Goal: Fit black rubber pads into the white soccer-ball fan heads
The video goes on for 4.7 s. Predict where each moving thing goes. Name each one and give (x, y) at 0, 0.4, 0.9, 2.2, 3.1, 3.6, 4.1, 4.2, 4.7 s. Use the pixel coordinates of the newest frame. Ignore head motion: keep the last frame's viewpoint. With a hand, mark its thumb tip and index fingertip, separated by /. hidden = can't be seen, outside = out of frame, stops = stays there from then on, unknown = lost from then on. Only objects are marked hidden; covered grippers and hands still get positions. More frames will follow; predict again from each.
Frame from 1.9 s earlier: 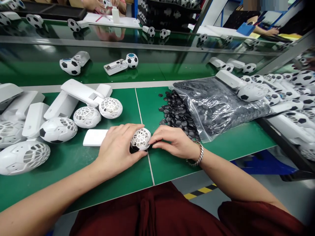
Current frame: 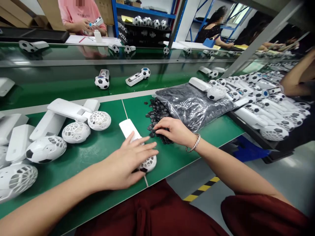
white soccer-ball handheld fan: (139, 147) (126, 128) (120, 130) (117, 128) (118, 128) (122, 133) (137, 79) (137, 73) (170, 76)
white soccer-ball handheld fan: (82, 113) (82, 113) (82, 113) (82, 113) (82, 113) (82, 113) (84, 114) (85, 114) (126, 135)
left hand: (143, 170)/(160, 154) (128, 150)/(141, 135) (131, 149)/(136, 131) (129, 148)/(130, 129) (130, 142)/(129, 131) (130, 145)/(130, 130) (94, 122)/(105, 108) (93, 118)/(104, 106) (126, 137)/(133, 118)
right hand: (156, 131)/(153, 130) (153, 132)/(148, 130) (138, 143)/(138, 143) (149, 116)/(148, 118) (130, 140)/(131, 136) (136, 144)/(126, 126) (139, 82)/(138, 71) (139, 82)/(138, 75) (150, 130)/(148, 131)

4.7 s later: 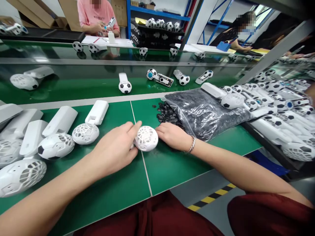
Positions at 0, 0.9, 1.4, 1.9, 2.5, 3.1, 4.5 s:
white soccer-ball handheld fan: (134, 140) (124, 140) (127, 141) (133, 133) (131, 133) (129, 130) (133, 130)
left hand: (133, 142)/(141, 123) (140, 143)/(141, 125) (137, 145)/(141, 126) (131, 137)/(149, 129) (144, 153)/(146, 128) (145, 147)/(143, 129) (142, 147)/(145, 137)
right hand: (157, 135)/(155, 135) (143, 142)/(143, 140) (154, 128)/(153, 124) (161, 135)/(161, 138) (146, 150)/(146, 150) (139, 146)/(147, 140) (141, 147)/(146, 142)

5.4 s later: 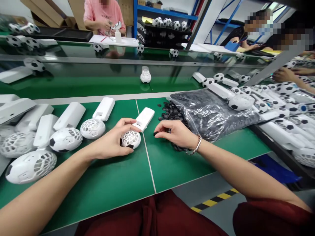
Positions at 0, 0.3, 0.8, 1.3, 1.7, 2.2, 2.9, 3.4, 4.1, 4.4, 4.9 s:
white soccer-ball handheld fan: (137, 130) (136, 131) (136, 130) (135, 129) (136, 128) (138, 124) (123, 71) (137, 73) (187, 79) stops
white soccer-ball handheld fan: (145, 75) (145, 75) (145, 75) (145, 75) (145, 75) (145, 75) (179, 68) (169, 60) (137, 141) stops
small black rubber pad: (156, 134) (143, 136) hidden hidden hidden hidden hidden hidden hidden hidden hidden
small black rubber pad: hidden hidden hidden hidden hidden hidden hidden hidden hidden (161, 117) (147, 142)
left hand: (132, 150)/(142, 134) (129, 149)/(142, 133) (133, 150)/(141, 133) (136, 143)/(140, 131) (138, 141)/(139, 132) (137, 140)/(140, 133) (130, 81)/(127, 76) (151, 89)/(153, 56) (141, 146)/(143, 125) (140, 145)/(141, 124) (148, 142)/(146, 121)
right hand: (155, 135)/(155, 134) (146, 135)/(142, 138) (143, 139)/(140, 141) (139, 140)/(141, 137) (137, 140)/(140, 133) (135, 141)/(139, 135) (178, 68)/(180, 68) (174, 77)/(170, 67) (161, 120)/(157, 121) (162, 119)/(156, 117) (150, 142)/(149, 142)

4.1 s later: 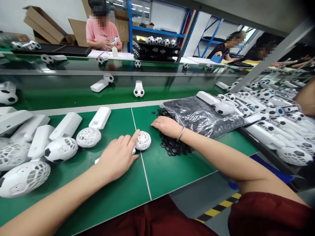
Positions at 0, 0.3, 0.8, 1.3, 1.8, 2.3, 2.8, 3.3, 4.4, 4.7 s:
white soccer-ball handheld fan: (130, 146) (129, 147) (129, 147) (131, 145) (139, 148) (136, 133) (133, 132) (131, 131) (134, 131) (133, 130)
small black rubber pad: hidden (155, 123) (141, 147) (143, 145) hidden hidden hidden hidden hidden hidden
left hand: (136, 152)/(138, 132) (135, 152)/(136, 131) (143, 148)/(140, 128) (143, 146)/(141, 129) (142, 151)/(154, 137) (132, 136)/(148, 131) (140, 147)/(144, 128) (145, 146)/(144, 128) (144, 146)/(144, 130) (146, 148)/(145, 130)
right hand: (155, 127)/(152, 127) (156, 125)/(151, 124) (144, 148)/(143, 147) (142, 147)/(144, 133) (159, 131)/(159, 131) (164, 135)/(163, 138) (152, 141)/(150, 141) (145, 143)/(146, 137) (144, 142)/(144, 131) (157, 119)/(157, 118)

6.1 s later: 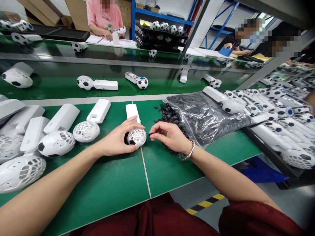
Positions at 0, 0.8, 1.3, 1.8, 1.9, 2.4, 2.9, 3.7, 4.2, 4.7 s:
white soccer-ball handheld fan: (135, 127) (133, 127) (135, 125) (127, 123) (126, 127) (126, 125) (115, 128) (102, 60) (109, 54) (109, 54)
white soccer-ball handheld fan: (18, 75) (18, 75) (18, 75) (18, 75) (18, 75) (18, 75) (18, 75) (18, 75) (81, 51) (110, 120)
white soccer-ball handheld fan: hidden hidden hidden (13, 72) (13, 72) (13, 72) (13, 72) (13, 72) (64, 74) (66, 72)
small black rubber pad: hidden hidden hidden (153, 112) (147, 124) hidden hidden hidden hidden hidden
left hand: (135, 146)/(145, 130) (143, 145)/(146, 130) (142, 147)/(143, 133) (132, 144)/(135, 127) (123, 143)/(133, 128) (133, 139)/(132, 129) (128, 139)/(129, 126) (47, 74)/(43, 69) (82, 85)/(74, 82) (80, 80)/(75, 80)
right hand: (151, 136)/(150, 135) (142, 143)/(141, 130) (154, 108)/(154, 106) (154, 112)/(152, 111) (146, 125)/(147, 123) (130, 138)/(133, 136) (137, 138)/(131, 118) (121, 77)/(127, 71) (114, 84)/(113, 80) (115, 144)/(108, 129)

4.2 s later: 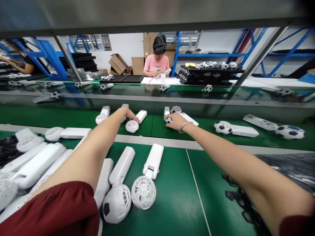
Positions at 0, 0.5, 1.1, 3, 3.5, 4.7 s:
white soccer-ball handheld fan: (168, 117) (178, 193) (185, 195) (168, 187) stops
white soccer-ball handheld fan: (135, 123) (136, 120) (128, 153) (108, 185) stops
left hand: (138, 122)/(132, 117) (138, 117)/(134, 116) (132, 147)/(124, 147) unknown
right hand: (167, 124)/(166, 119) outside/(171, 203) outside/(171, 197) outside/(263, 232) (249, 218)/(246, 211) outside

